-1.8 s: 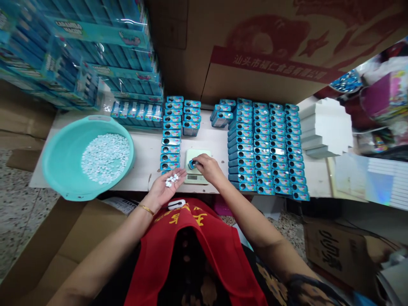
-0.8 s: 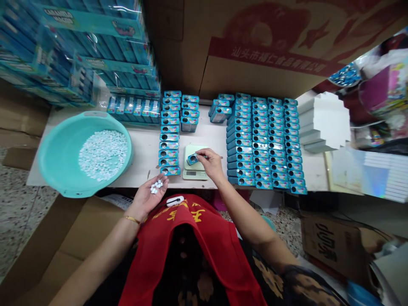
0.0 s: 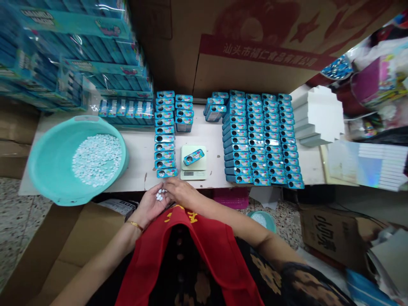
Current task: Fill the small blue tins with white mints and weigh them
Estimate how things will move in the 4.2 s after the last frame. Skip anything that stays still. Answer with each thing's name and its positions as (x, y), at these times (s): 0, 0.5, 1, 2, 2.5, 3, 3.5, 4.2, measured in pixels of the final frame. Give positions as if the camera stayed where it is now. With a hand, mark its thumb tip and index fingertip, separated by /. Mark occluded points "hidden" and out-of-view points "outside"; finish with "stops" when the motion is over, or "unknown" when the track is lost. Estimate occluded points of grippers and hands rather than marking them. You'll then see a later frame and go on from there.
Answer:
small blue tin: (193, 156) (193, 156) (193, 156) (193, 156) (193, 156) (191, 154) (183, 130) (183, 130)
small blue tin: (215, 111) (215, 111) (215, 111) (215, 111) (215, 111) (215, 111) (213, 109) (194, 150)
handful of white mints: (161, 195) (163, 187) (156, 191) (174, 177) (182, 169) (158, 175) (141, 189) (150, 184)
left hand: (164, 185)/(165, 183) (166, 177)/(172, 173) (159, 183)/(161, 178) (175, 179)/(176, 169) (184, 171)/(187, 164) (160, 177)/(161, 170) (142, 190)/(141, 181) (150, 185)/(150, 178)
right hand: (167, 193)/(164, 191) (192, 161)/(186, 158) (212, 153)/(207, 152) (177, 182)/(175, 181) (189, 166)/(187, 164) (197, 154)/(191, 146) (201, 123)/(199, 118) (202, 151)/(196, 153)

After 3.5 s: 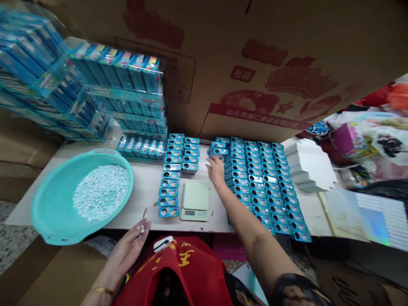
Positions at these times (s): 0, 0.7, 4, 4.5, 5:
small blue tin: (219, 153) (201, 191) (217, 198) (223, 199) (222, 198)
handful of white mints: (142, 229) (153, 224) hidden (203, 200) (204, 199)
left hand: (143, 230)/(144, 219) (153, 226)/(154, 217) (201, 194)/(204, 195) (204, 192)/(208, 191) (206, 191)/(211, 190)
right hand: (208, 164)/(206, 159) (208, 192)/(202, 193) (210, 209)/(205, 203) (214, 209)/(210, 205) (216, 210)/(211, 204)

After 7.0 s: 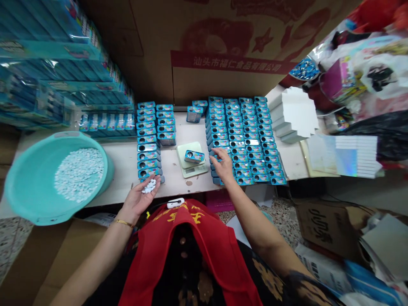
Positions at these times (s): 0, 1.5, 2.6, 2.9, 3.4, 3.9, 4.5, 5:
small blue tin: (194, 156) (188, 159) (192, 154) (192, 154) (192, 154) (192, 154) (192, 154) (186, 152)
handful of white mints: (149, 186) (174, 167) (161, 191) (163, 194) (169, 182) (164, 176) (163, 186) (155, 189)
left hand: (150, 182)/(152, 174) (179, 157)/(182, 155) (164, 182)/(166, 179) (166, 185)/(168, 184) (171, 175)/(173, 172) (165, 170)/(170, 166) (164, 180)/(168, 175) (155, 183)/(160, 177)
right hand: (211, 156)/(211, 149) (190, 168)/(180, 163) (170, 189)/(162, 183) (172, 192)/(168, 190) (178, 177)/(173, 175) (190, 153)/(184, 150) (217, 152)/(214, 149) (188, 155)/(184, 147)

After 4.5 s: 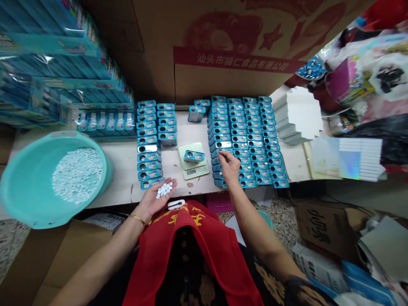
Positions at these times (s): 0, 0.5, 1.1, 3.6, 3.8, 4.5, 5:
small blue tin: (194, 156) (187, 155) (167, 146) stops
handful of white mints: (164, 190) (156, 193) (143, 195) (133, 225) (146, 212) (160, 196) (172, 189)
left hand: (165, 183)/(169, 178) (156, 186)/(161, 180) (142, 189)/(147, 182) (132, 216)/(133, 211) (143, 203)/(146, 197) (160, 188)/(164, 183) (173, 180)/(177, 177)
right hand: (220, 156)/(217, 152) (190, 157)/(186, 149) (177, 150)/(174, 142) (199, 167)/(199, 153) (215, 166)/(214, 154) (206, 171)/(203, 164) (181, 188)/(176, 185)

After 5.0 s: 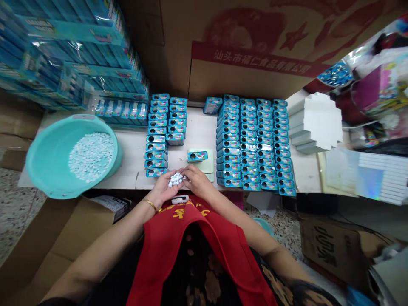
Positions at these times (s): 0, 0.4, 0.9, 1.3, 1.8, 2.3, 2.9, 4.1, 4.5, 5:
small blue tin: (198, 156) (198, 156) (198, 156) (198, 156) (194, 156) (174, 145) stops
small blue tin: (213, 105) (213, 105) (213, 105) (213, 105) (213, 105) (213, 105) (206, 128) (203, 156) stops
handful of white mints: (175, 179) (178, 170) (160, 172) (146, 183) (138, 186) (129, 187) (137, 180) (162, 195) (171, 181) (167, 183)
left hand: (177, 171)/(181, 168) (180, 162)/(184, 159) (160, 165)/(164, 160) (146, 176)/(149, 170) (138, 179)/(141, 172) (128, 180)/(132, 173) (138, 174)/(141, 168) (167, 186)/(170, 183) (172, 173)/(178, 168) (169, 174)/(175, 170)
right hand: (184, 179)/(180, 176) (189, 170)/(184, 166) (206, 154)/(203, 152) (212, 159)/(213, 149) (196, 159)/(193, 149) (188, 135)/(185, 128) (207, 129)/(206, 119) (170, 191)/(167, 191) (188, 170)/(185, 167) (183, 174)/(178, 170)

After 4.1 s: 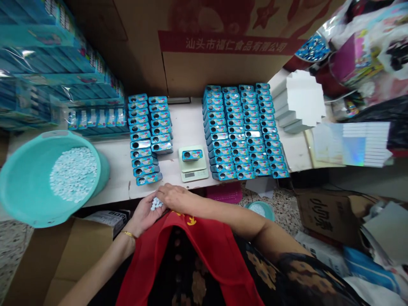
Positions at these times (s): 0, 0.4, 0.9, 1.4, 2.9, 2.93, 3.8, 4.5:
small blue tin: (192, 155) (192, 155) (192, 155) (192, 155) (179, 108) (176, 106) (175, 100) (175, 100)
small blue tin: (227, 176) (227, 176) (227, 176) (227, 176) (227, 176) (227, 176) (223, 175) (193, 159)
handful of white mints: (156, 203) (162, 187) (159, 190) (156, 201) (131, 199) (131, 200) (148, 186) (146, 194)
left hand: (160, 193)/(162, 189) (163, 178)/(168, 172) (160, 180)/(165, 174) (161, 189)/(168, 181) (132, 192)/(134, 185) (131, 193)/(133, 186) (149, 179)/(153, 174) (146, 186)/(150, 180)
right hand: (163, 198)/(160, 198) (178, 172)/(174, 170) (174, 178)/(168, 174) (163, 199)/(158, 198) (182, 112)/(180, 104) (180, 109)/(178, 101) (225, 181)/(221, 180) (200, 161)/(195, 155)

